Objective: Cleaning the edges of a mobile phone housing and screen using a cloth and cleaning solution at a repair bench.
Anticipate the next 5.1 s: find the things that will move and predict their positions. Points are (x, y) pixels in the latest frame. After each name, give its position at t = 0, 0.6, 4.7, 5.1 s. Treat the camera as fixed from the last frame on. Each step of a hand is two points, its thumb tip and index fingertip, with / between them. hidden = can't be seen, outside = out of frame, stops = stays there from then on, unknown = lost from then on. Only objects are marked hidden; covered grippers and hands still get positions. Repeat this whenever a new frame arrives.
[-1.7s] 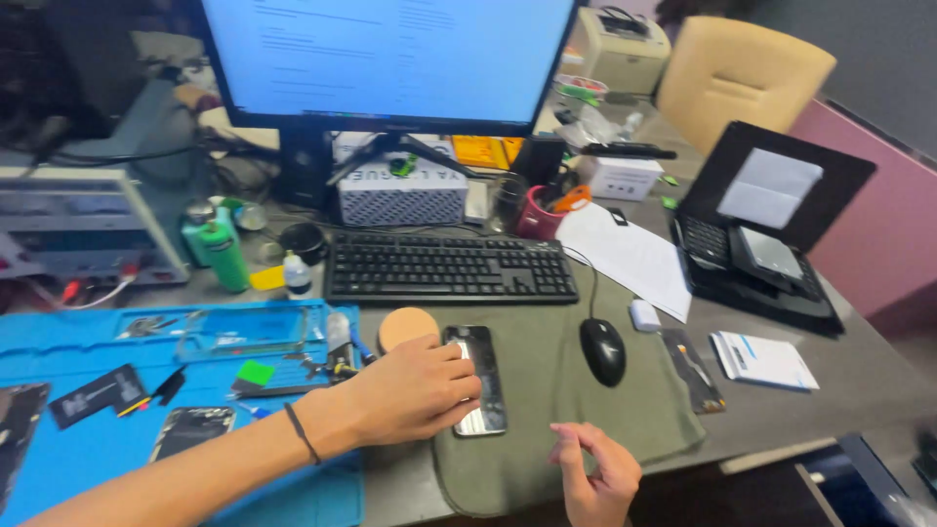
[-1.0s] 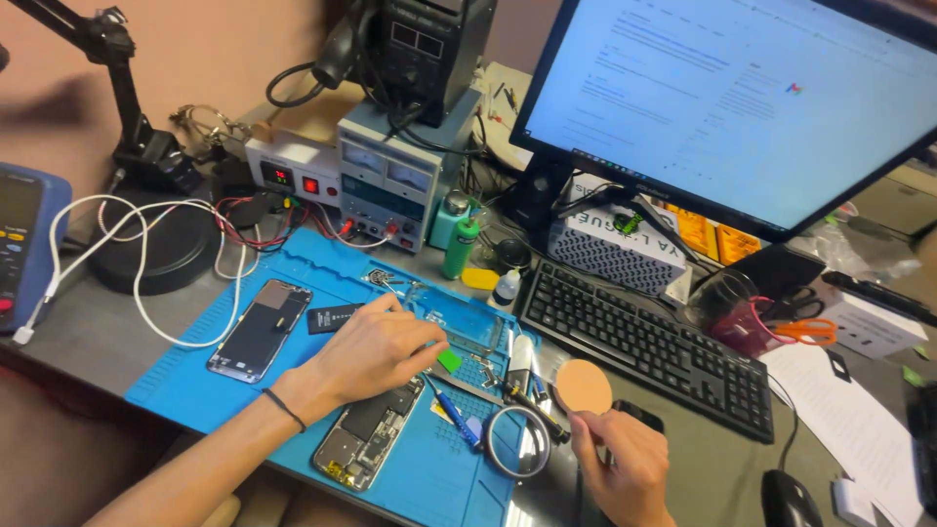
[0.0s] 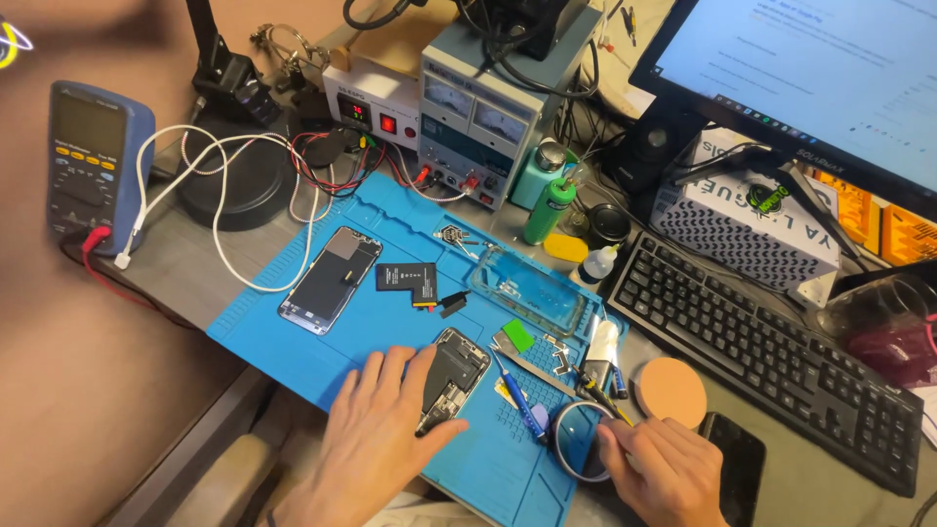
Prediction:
left hand: (465, 423)/(429, 350) (454, 408)/(414, 332) (396, 296)/(391, 302) (361, 289)/(355, 290)
right hand: (604, 424)/(622, 450) (603, 422)/(615, 444) (623, 405)/(618, 405) (611, 398)/(619, 410)

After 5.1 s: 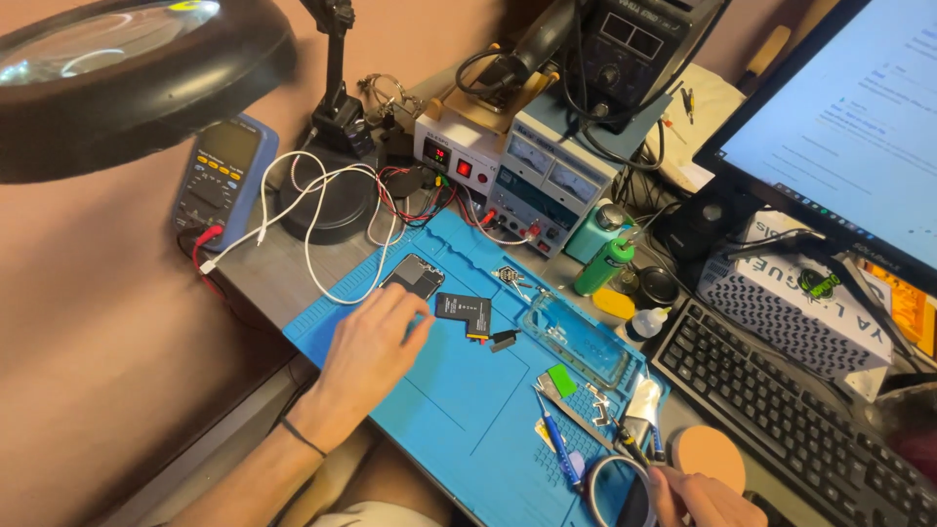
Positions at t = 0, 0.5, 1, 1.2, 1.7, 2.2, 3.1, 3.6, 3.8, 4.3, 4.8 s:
detached phone screen: (408, 283) (408, 283) (400, 285) (402, 282) (403, 281) (410, 273) (638, 424) (641, 427) (650, 429) (658, 437) (667, 422)
left hand: (426, 320)/(420, 319) (405, 318)/(379, 279) (408, 313)/(381, 273) (410, 313)/(383, 272) (412, 293)/(383, 255) (401, 286)/(391, 267) (603, 446)/(583, 433) (599, 463)/(578, 446) (605, 462)/(591, 453) (608, 471)/(597, 461) (604, 433)/(604, 447)
right hand: (653, 465)/(659, 479) (659, 464)/(663, 486) (655, 463)/(659, 483) (652, 461)/(658, 482) (651, 459)/(658, 485) (647, 460)/(651, 478) (638, 462)/(617, 473) (628, 469)/(613, 479) (631, 468)/(616, 474) (637, 469)/(624, 484) (652, 447)/(630, 432)

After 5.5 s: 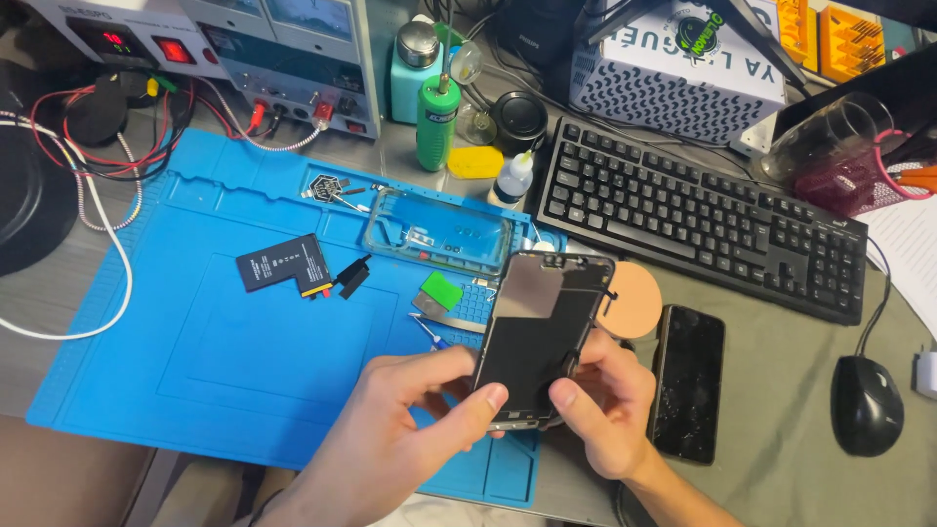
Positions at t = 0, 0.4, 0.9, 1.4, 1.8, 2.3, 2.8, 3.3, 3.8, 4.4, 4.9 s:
detached phone screen: (536, 340) (541, 349) (520, 332) (517, 334) (517, 342) (517, 342) (525, 338) (502, 359) (507, 394) (486, 355) (350, 351)
left hand: (499, 392)/(492, 420) (504, 396)/(473, 425) (492, 374)/(479, 414) (500, 388)/(515, 383) (493, 382)/(523, 377) (490, 382)/(514, 371) (512, 423)/(524, 368) (481, 377)/(489, 350) (498, 405)/(516, 374) (472, 354)/(471, 341) (341, 322)/(327, 280)
right hand: (561, 385)/(562, 383) (558, 394)/(556, 391) (548, 363)/(557, 385) (548, 358)/(554, 380) (552, 362)/(567, 386) (563, 371)/(556, 388) (562, 360)/(566, 382) (553, 410)/(516, 354) (535, 394)/(528, 381) (527, 393)/(525, 377) (634, 335)/(568, 341)

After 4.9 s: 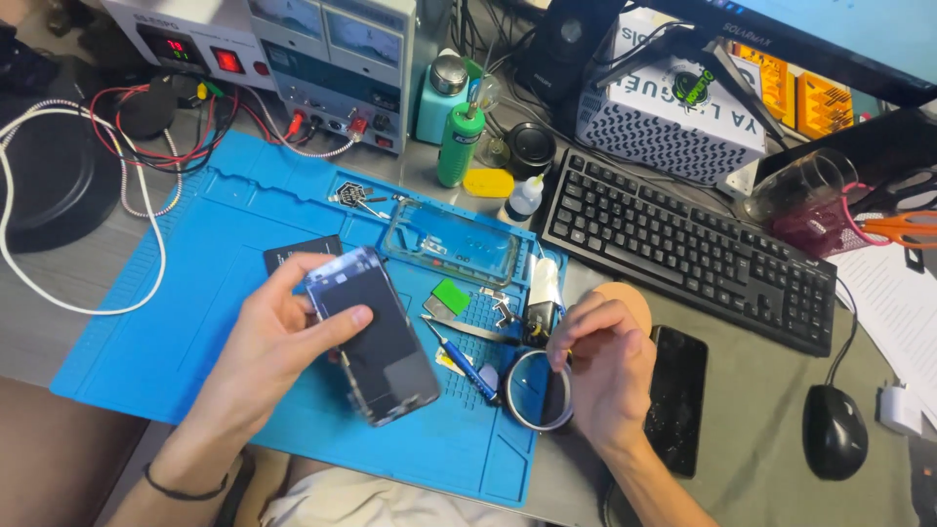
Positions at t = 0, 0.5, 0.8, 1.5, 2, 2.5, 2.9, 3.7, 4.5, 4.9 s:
detached phone screen: (372, 337) (362, 388) (364, 404) stops
left hand: (363, 312)/(350, 273) (374, 362)/(368, 306) (440, 347)/(435, 306) (647, 424)/(652, 400) (645, 475)/(638, 462) (730, 456)/(715, 433) outside outside outside outside
right hand: (631, 335)/(570, 340) (613, 324)/(581, 354) (653, 383)/(646, 414) (875, 483)/(853, 508) outside outside outside outside outside outside

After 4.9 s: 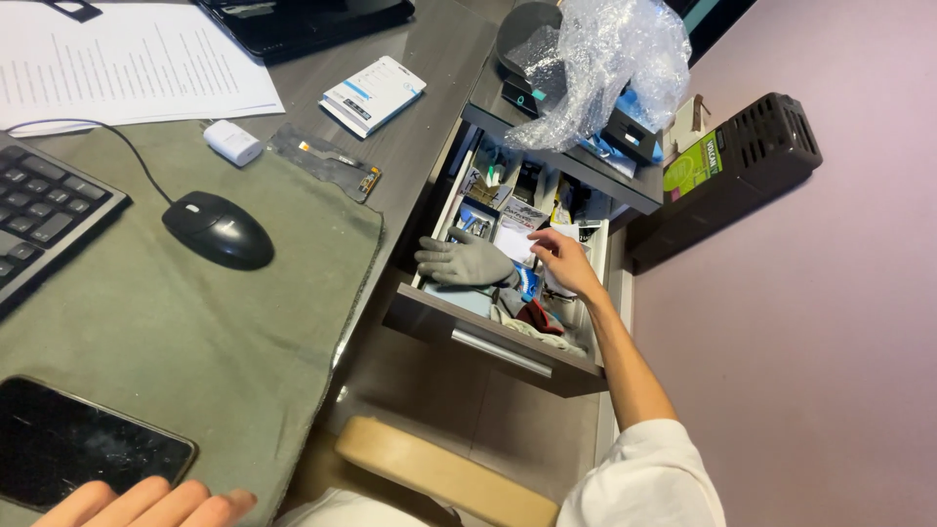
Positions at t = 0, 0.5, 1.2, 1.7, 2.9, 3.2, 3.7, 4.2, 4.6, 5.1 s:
white cleaning cloth: (514, 242) (514, 242) (514, 242) (514, 246) (230, 408) outside outside outside outside outside
left hand: (214, 519)/(233, 495) (232, 499)/(251, 487) (456, 371)/(434, 366) (480, 299)/(470, 289) (218, 416)/(196, 424) outside outside unknown
right hand: (535, 247)/(525, 239) (522, 240)/(522, 231) (538, 241)/(531, 244) (528, 243)/(529, 247) (266, 386)/(254, 362) outside outside outside outside outside

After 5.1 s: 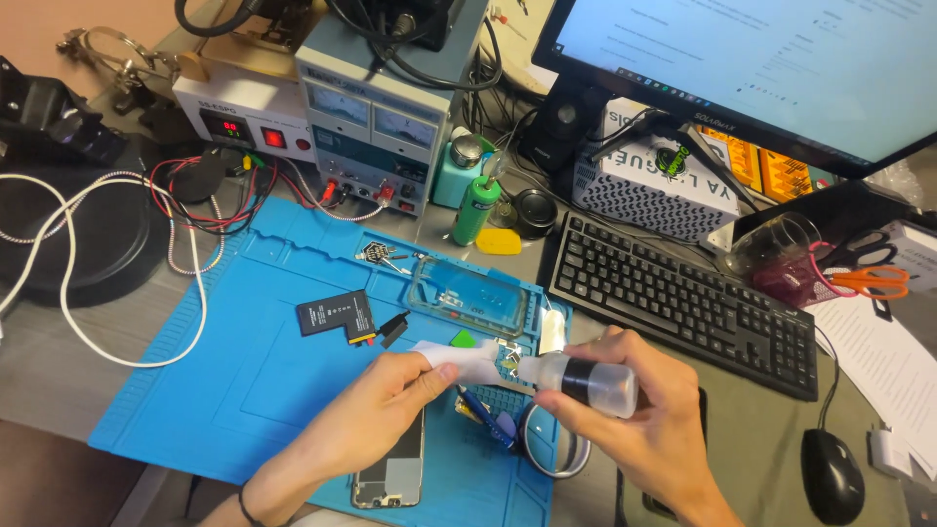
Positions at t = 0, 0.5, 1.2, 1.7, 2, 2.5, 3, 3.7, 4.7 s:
detached phone screen: (391, 458) (391, 458) (391, 458) (391, 458) (391, 458) (391, 458) (391, 458) (392, 433) (448, 426)
white cleaning cloth: (460, 362) (461, 362) (448, 341) (450, 345) (478, 381) (476, 400) (461, 494) outside (513, 414)
small clear squeeze bottle: (583, 382) (584, 395) (536, 245) stops
left hand: (454, 368)/(444, 408) (455, 370)/(438, 414) (446, 349)/(479, 354) (453, 359)/(485, 364) (486, 401)/(519, 390) (471, 414)/(478, 416) (386, 385)/(385, 363) (414, 363)/(380, 363) (457, 378)/(454, 320)
right hand: (540, 405)/(570, 365) (542, 412)/(575, 375) (525, 257)/(544, 237) (568, 289)/(572, 286) (503, 416)/(500, 375) (508, 411)/(500, 397) (471, 499)/(474, 504) outside (505, 404)/(506, 403)

